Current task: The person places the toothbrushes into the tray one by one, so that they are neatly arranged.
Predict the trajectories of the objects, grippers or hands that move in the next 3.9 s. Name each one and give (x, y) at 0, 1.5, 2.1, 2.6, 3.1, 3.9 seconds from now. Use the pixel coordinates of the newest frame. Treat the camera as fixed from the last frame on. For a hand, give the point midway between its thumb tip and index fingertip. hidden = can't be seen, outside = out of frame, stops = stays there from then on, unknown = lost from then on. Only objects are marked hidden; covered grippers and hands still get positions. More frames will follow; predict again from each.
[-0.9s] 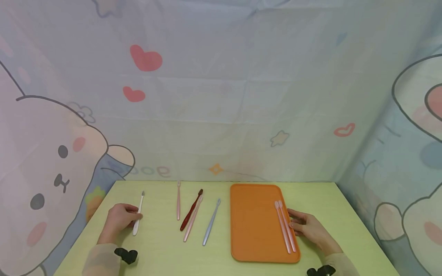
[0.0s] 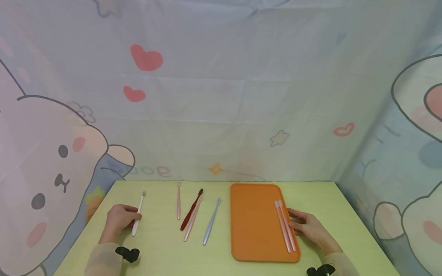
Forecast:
white toothbrush: (139, 214) (141, 208) (154, 202) (167, 202) (184, 204) (223, 209)
left hand: (144, 209) (146, 202) (158, 197) (170, 197) (185, 199) (222, 203)

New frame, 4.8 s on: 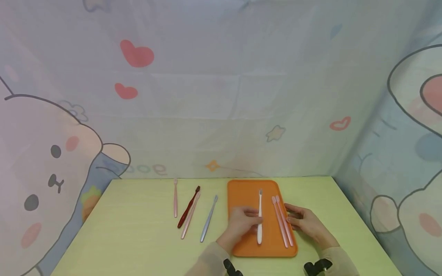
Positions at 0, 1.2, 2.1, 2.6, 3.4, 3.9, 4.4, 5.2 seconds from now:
white toothbrush: (260, 217) (274, 222) stops
left hand: (258, 211) (270, 215) (270, 217) (271, 217) (271, 218) (271, 217) (270, 215) (243, 205)

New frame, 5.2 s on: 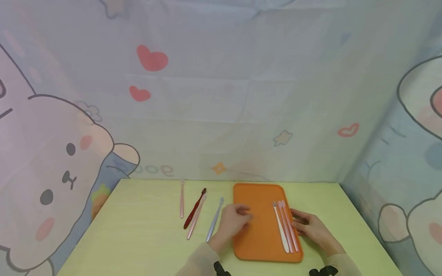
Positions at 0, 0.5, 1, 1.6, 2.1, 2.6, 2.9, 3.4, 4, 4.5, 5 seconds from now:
left hand: (248, 208) (226, 203) (202, 201) (179, 195) (180, 195) (182, 195) (183, 196) (183, 196) stops

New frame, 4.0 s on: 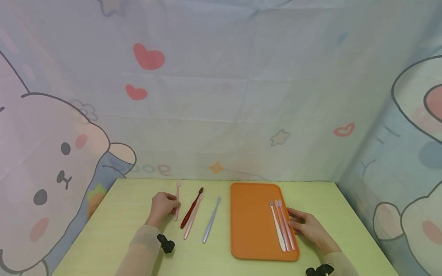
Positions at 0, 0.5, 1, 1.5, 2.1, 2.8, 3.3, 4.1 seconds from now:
pink toothbrush: (178, 202) (177, 201) (177, 201) (177, 201) (176, 200) (175, 200) (179, 198) (192, 200)
left hand: (179, 198) (178, 199) (178, 199) (178, 198) (177, 197) (177, 195) (181, 194) (192, 194)

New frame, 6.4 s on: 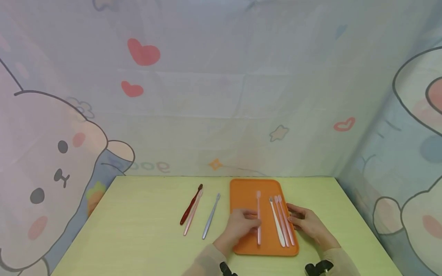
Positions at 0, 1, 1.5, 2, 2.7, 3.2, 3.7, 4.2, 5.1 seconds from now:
pink toothbrush: (259, 218) (267, 221) stops
left hand: (256, 213) (264, 215) (266, 216) (267, 217) (267, 217) (267, 217) (266, 217) (254, 211) (202, 194)

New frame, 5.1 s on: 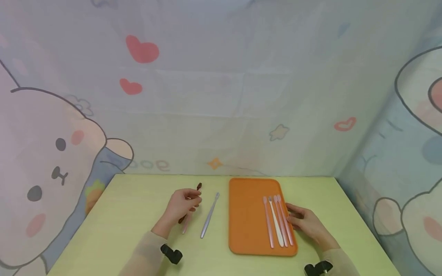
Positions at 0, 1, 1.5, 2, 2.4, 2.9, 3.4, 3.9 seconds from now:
left hand: (201, 193) (189, 194) (193, 197) (192, 199) (191, 200) (190, 201) (188, 201) (185, 201)

